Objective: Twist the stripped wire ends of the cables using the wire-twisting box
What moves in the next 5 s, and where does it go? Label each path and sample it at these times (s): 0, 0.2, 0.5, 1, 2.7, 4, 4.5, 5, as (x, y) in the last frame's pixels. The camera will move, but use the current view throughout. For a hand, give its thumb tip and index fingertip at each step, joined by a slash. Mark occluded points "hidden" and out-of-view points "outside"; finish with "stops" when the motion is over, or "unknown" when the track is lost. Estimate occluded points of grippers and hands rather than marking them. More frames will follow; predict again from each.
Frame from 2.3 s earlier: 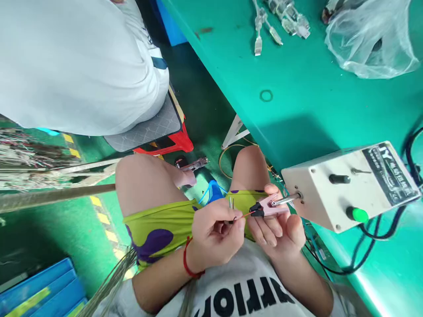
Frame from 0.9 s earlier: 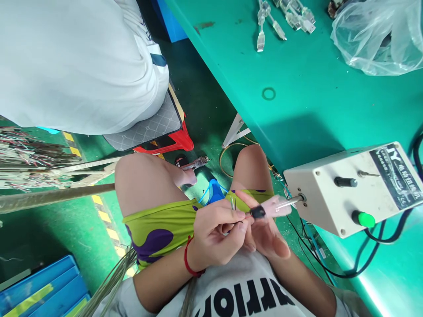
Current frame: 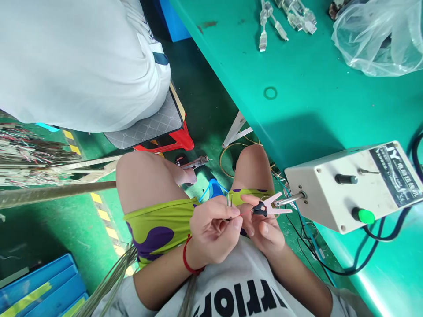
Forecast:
grey cable with stripped wire ends: (230, 217) (231, 219) (234, 219) (236, 215) (222, 219) (109, 311) hidden hidden
bundle of grey cables: (189, 296) (189, 296) (189, 296) (189, 296) (189, 296) (189, 296) (205, 268) (183, 243)
left hand: (240, 217)/(237, 220) (241, 219)/(238, 220) (245, 218)/(241, 221) (247, 215)/(242, 217) (232, 219)/(232, 220) (250, 173)/(254, 176) (203, 158)/(210, 160) (220, 184)/(218, 196)
right hand: (262, 222)/(242, 197) (267, 217)/(250, 194) (287, 209)/(261, 181) (290, 204)/(264, 187) (210, 220)/(210, 225) (121, 305)/(87, 283) outside/(196, 283) (161, 289)/(183, 245)

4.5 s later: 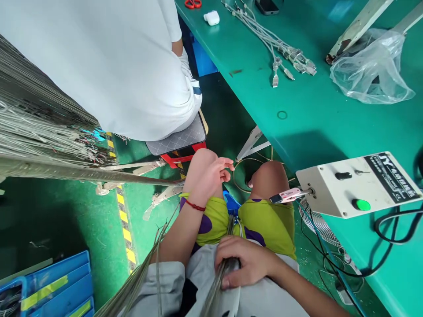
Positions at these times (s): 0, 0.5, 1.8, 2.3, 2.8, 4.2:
grey cable with stripped wire ends: hidden hidden (244, 181) (234, 178) (238, 176) (268, 211)
bundle of grey cables: (218, 275) (200, 243) (233, 237) (238, 245) (201, 239) hidden
left hand: (228, 162)/(232, 165) (239, 185)/(237, 197) (247, 182)/(251, 186) (238, 178)/(242, 175) (241, 174)/(240, 180) (271, 212)/(265, 220)
right hand: (218, 298)/(215, 273) (187, 270)/(204, 238) (271, 191)/(265, 203) (272, 212)/(259, 223) (234, 223)/(235, 229) (282, 209)/(272, 213)

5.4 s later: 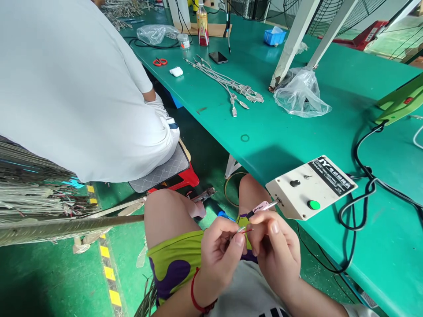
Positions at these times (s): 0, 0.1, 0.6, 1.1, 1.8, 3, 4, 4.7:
grey cable with stripped wire ends: (241, 231) (238, 232) (234, 232) (236, 231) (239, 231) (252, 247) (244, 241) (245, 243)
left hand: (241, 235)/(241, 242) (239, 234)/(238, 241) (237, 235)/(236, 239) (236, 236)/(238, 239) (235, 235)/(240, 241) (253, 251)/(256, 256) (243, 243)/(248, 248) (247, 245)/(252, 248)
right hand: (268, 222)/(252, 227) (257, 226)/(249, 227) (240, 232)/(241, 236) (249, 226)/(244, 233) (251, 233)/(245, 225) (258, 246)/(252, 250) (270, 235)/(242, 242) (271, 235)/(247, 246)

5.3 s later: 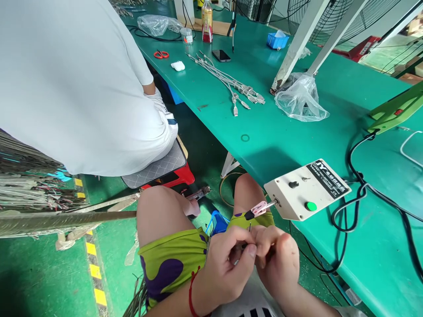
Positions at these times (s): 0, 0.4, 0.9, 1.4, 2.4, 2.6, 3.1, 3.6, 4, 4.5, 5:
grey cable with stripped wire ends: (250, 243) (251, 244) (246, 242) (245, 243) (239, 236) (240, 237) (236, 225) (233, 216) (236, 219) (237, 220) (233, 223)
left hand: (254, 247)/(254, 252) (255, 247)/(257, 251) (246, 244)/(251, 246) (245, 246)/(250, 248) (243, 239)/(244, 241) (246, 240)/(246, 239) (240, 225)/(240, 231) (240, 213)/(236, 225) (242, 213)/(237, 227) (244, 214)/(238, 227) (240, 218)/(236, 229)
right hand: (285, 234)/(259, 257) (267, 235)/(254, 256) (259, 246)/(248, 245) (265, 236)/(246, 240) (246, 235)/(244, 232) (248, 237)/(248, 232) (270, 214)/(257, 231) (269, 210)/(250, 204) (266, 209)/(253, 208) (267, 210)/(253, 207) (258, 219)/(245, 221)

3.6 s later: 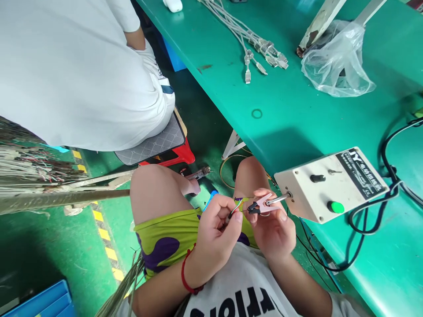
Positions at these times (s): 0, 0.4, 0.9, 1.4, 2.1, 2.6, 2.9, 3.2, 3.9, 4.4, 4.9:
grey cable with stripped wire ends: (234, 210) (236, 212) (238, 213) (233, 217) (231, 217) (232, 215) (233, 216) (235, 217) (237, 217) (237, 216) (225, 222)
left hand: (243, 210)/(237, 219) (245, 208)/(236, 220) (246, 209)/(238, 220) (242, 214)/(235, 224) (238, 213)/(235, 223) (239, 212)/(237, 218) (240, 214)/(237, 218) (244, 216)/(240, 218) (246, 216)/(242, 217) (245, 216)/(242, 218) (230, 221)/(229, 224)
right hand: (278, 207)/(255, 196) (273, 204)/(257, 199) (275, 204)/(257, 198) (261, 212)/(245, 212) (283, 205)/(260, 193) (281, 197)/(258, 196) (282, 202)/(256, 195) (282, 199)/(258, 194) (282, 202)/(257, 195) (264, 215)/(249, 211) (261, 212)/(254, 221)

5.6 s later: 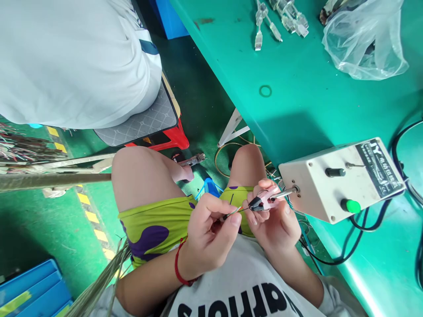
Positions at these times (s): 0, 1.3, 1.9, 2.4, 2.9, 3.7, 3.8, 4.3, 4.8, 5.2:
grey cable with stripped wire ends: (228, 216) (235, 211) (224, 214) (228, 215) (230, 213) (236, 211) (236, 211) (237, 213) (228, 218) (231, 215)
left hand: (235, 217)/(233, 216) (245, 211)/(242, 212) (230, 214)/(229, 217) (236, 215)/(235, 214) (239, 212)/(235, 213) (246, 210)/(242, 210) (246, 211)/(242, 211) (246, 212)/(243, 211) (236, 217)/(233, 216) (239, 216)/(238, 216)
right hand: (286, 200)/(261, 185) (264, 220)/(242, 194) (263, 211)/(249, 191) (284, 213)/(262, 186) (286, 198)/(264, 189) (284, 194)/(264, 191) (283, 195)/(265, 190) (273, 209)/(256, 185) (272, 210)/(257, 187) (282, 207)/(261, 187)

